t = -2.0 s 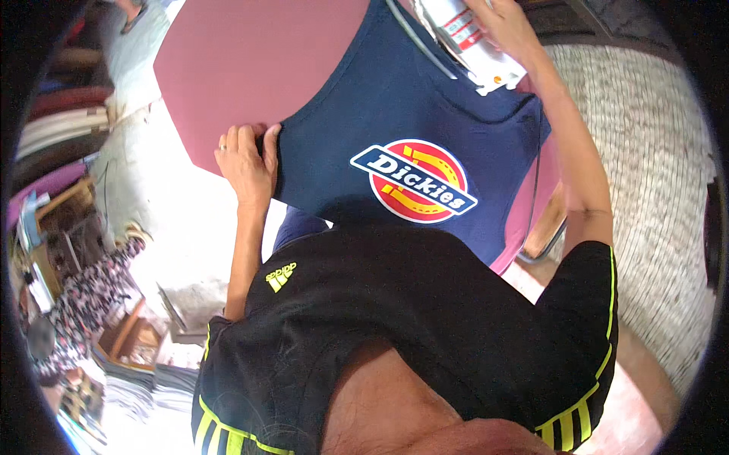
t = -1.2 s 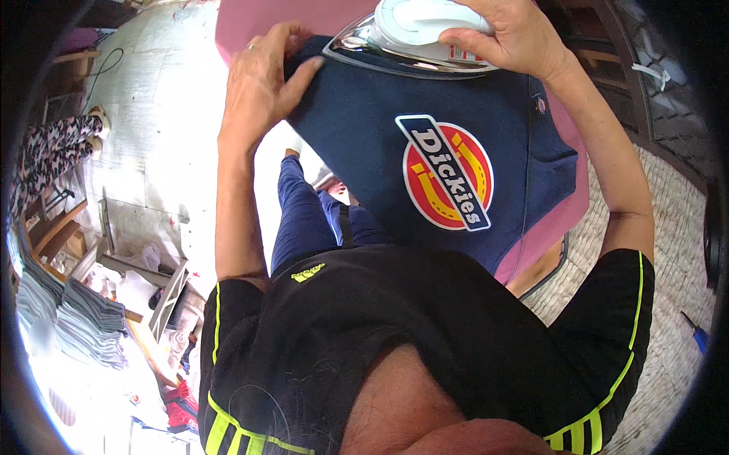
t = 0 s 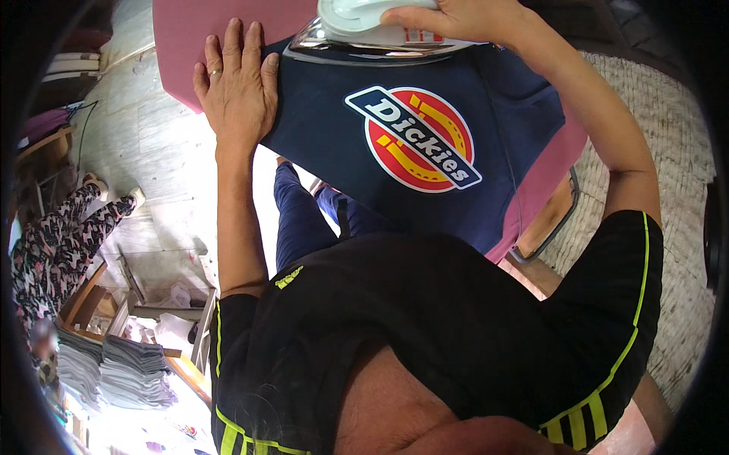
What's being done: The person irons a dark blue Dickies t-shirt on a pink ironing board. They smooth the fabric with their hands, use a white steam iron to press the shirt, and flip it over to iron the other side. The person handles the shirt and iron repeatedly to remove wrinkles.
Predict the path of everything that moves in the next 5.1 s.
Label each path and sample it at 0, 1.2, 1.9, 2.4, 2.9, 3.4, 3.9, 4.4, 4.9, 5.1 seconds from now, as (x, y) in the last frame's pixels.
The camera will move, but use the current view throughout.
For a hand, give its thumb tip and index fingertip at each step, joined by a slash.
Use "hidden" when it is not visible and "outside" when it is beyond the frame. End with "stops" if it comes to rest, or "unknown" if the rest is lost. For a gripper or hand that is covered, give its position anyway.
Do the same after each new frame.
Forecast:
white steam iron: (382, 32) (375, 41) (631, 289) (543, 146) (508, 100) (522, 107) (550, 166) (547, 149) (527, 233) (476, 269)
navy Dickies sleeveless shirt: (416, 127) (416, 127) (416, 127) (415, 120) (408, 126) (420, 122) (432, 123) (423, 122) (412, 111) (414, 115)
left hand: (271, 56)/(258, 25) (265, 55)/(254, 22) (443, 89)/(463, 63) outside outside outside outside outside outside outside
right hand: (390, 22)/outside (374, 32)/(398, 7) (664, 275)/(664, 269) (549, 153)/(559, 148) (509, 106)/(530, 98) (518, 119)/(534, 111) (566, 156)/(565, 157) (580, 122)/(572, 124) (531, 226)/(549, 217) (478, 280)/(488, 275)

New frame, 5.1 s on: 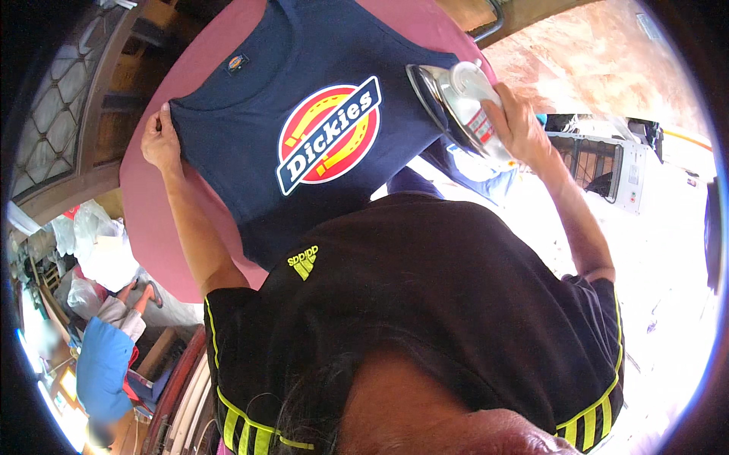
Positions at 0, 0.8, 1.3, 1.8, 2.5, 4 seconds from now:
white steam iron: (465, 110) (442, 86) (399, 48) (439, 42) outside (474, 8)
navy Dickies sleeveless shirt: (317, 119) (318, 127) (318, 127) (318, 127) (322, 129) (374, 164)
left hand: (166, 104)/(164, 113) (326, 56)/(310, 33) (332, 56)/(313, 31) (318, 73)/(304, 51) (248, 231)/(219, 245) (248, 271)/(238, 264)
right hand: (484, 104)/(486, 88) (453, 72)/(463, 67) (384, 14)/outside (447, 9)/outside outside (527, 125)/(529, 125)

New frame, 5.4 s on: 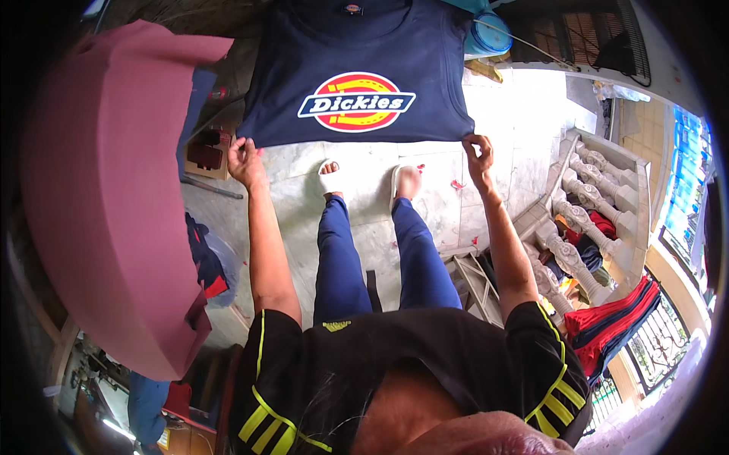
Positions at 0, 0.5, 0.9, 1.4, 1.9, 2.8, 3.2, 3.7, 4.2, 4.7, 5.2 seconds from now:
left hand: (247, 138)/(240, 138) (273, 133)/(251, 123) (344, 142)/(333, 115) (280, 39)/(270, 37) (276, 17)/(271, 16) (369, 81)/(347, 50) (300, 122)/(272, 105) (330, 176)/(311, 169) (269, 266)/(271, 263) (212, 275)/(214, 271) (204, 257)/(205, 258)
right hand: (464, 141)/(468, 137) (454, 141)/(457, 126) (354, 95)/(353, 74) (283, 8)/outside (289, 6)/outside (389, 66)/(411, 40) (466, 112)/(486, 106) (457, 160)/(460, 145) (164, 335)/(156, 308) (139, 318)/(120, 301) (135, 307)/(110, 297)

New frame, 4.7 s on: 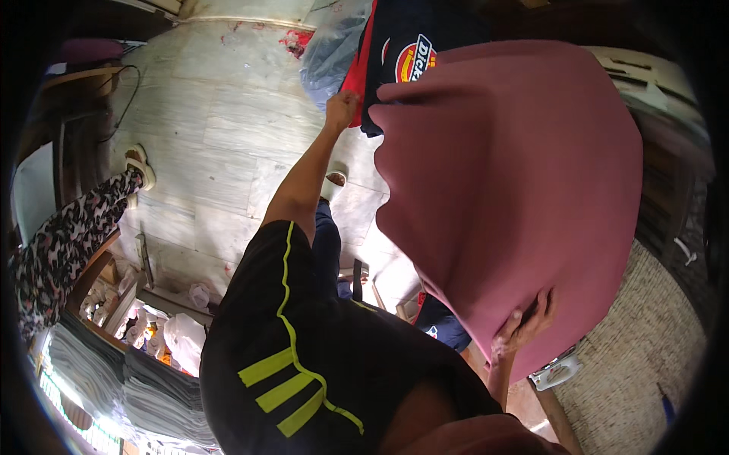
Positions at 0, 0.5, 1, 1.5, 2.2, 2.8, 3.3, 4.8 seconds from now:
navy Dickies sleeveless shirt: (416, 51) (414, 63) (426, 60) (330, 257) (444, 369) (494, 409) (562, 303) (563, 288)
left hand: (357, 97)/(356, 96) (383, 97)/(378, 92) (406, 110)/(403, 100) (375, 262)/(362, 268) (398, 370)/(406, 353) (453, 387)/(481, 374) (661, 371)/(678, 359) (512, 275)/(536, 258)
right hand: (518, 310)/(545, 288) (519, 313)/(554, 297) (520, 308)/(548, 286) (472, 319)/(504, 299) (462, 428)/(462, 426) outside (620, 397)/(631, 397) (542, 365)/(541, 367)

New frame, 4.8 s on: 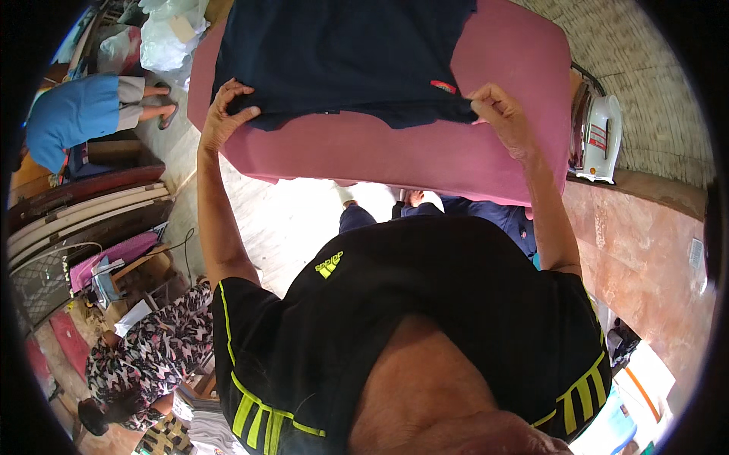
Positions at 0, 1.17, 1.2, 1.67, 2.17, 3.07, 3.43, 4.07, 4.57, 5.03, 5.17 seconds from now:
navy Dickies sleeveless shirt: (342, 57) (315, 14) (306, 14) hidden hidden (214, 229) (103, 252) (345, 68) (385, 64) (397, 61) (394, 56)
left hand: (257, 109)/(251, 92) (69, 126)/(70, 116) (48, 145)/(51, 129) unknown

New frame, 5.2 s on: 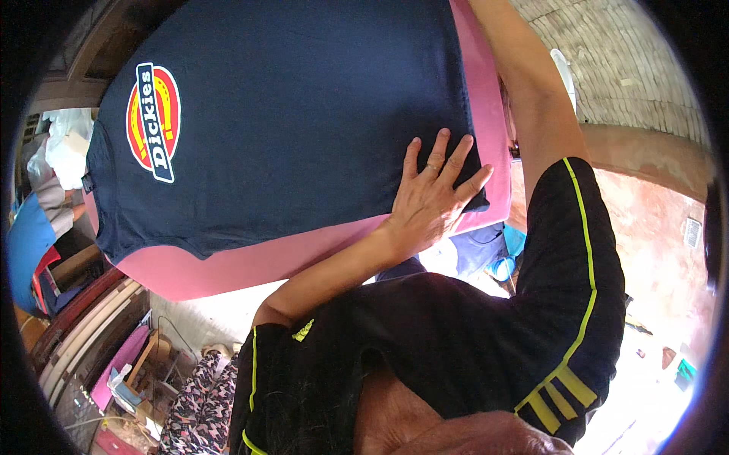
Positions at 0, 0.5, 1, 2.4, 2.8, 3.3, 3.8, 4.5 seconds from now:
white steam iron: (564, 77) (564, 77) (564, 77) (564, 77) (564, 77) (564, 77) (564, 77) (552, 121)
navy Dickies sleeveless shirt: (285, 125) (271, 155) (287, 157) (300, 110) (290, 124) (277, 115) (300, 121) (300, 121)
left hand: (461, 201)/(492, 167) (334, 204)/(310, 168) (233, 223)/(217, 231) (157, 240)/(148, 241) (122, 222)/(124, 229) (126, 213)/(110, 210) (346, 46)/(336, 4) (465, 212)/(476, 164)
right hand: outside (395, 90)/(396, 54) (462, 157)/(488, 143) (491, 166)/(497, 155) (503, 164)/(511, 154) (493, 169)/(503, 157) (380, 15)/outside (552, 95)/(551, 102)

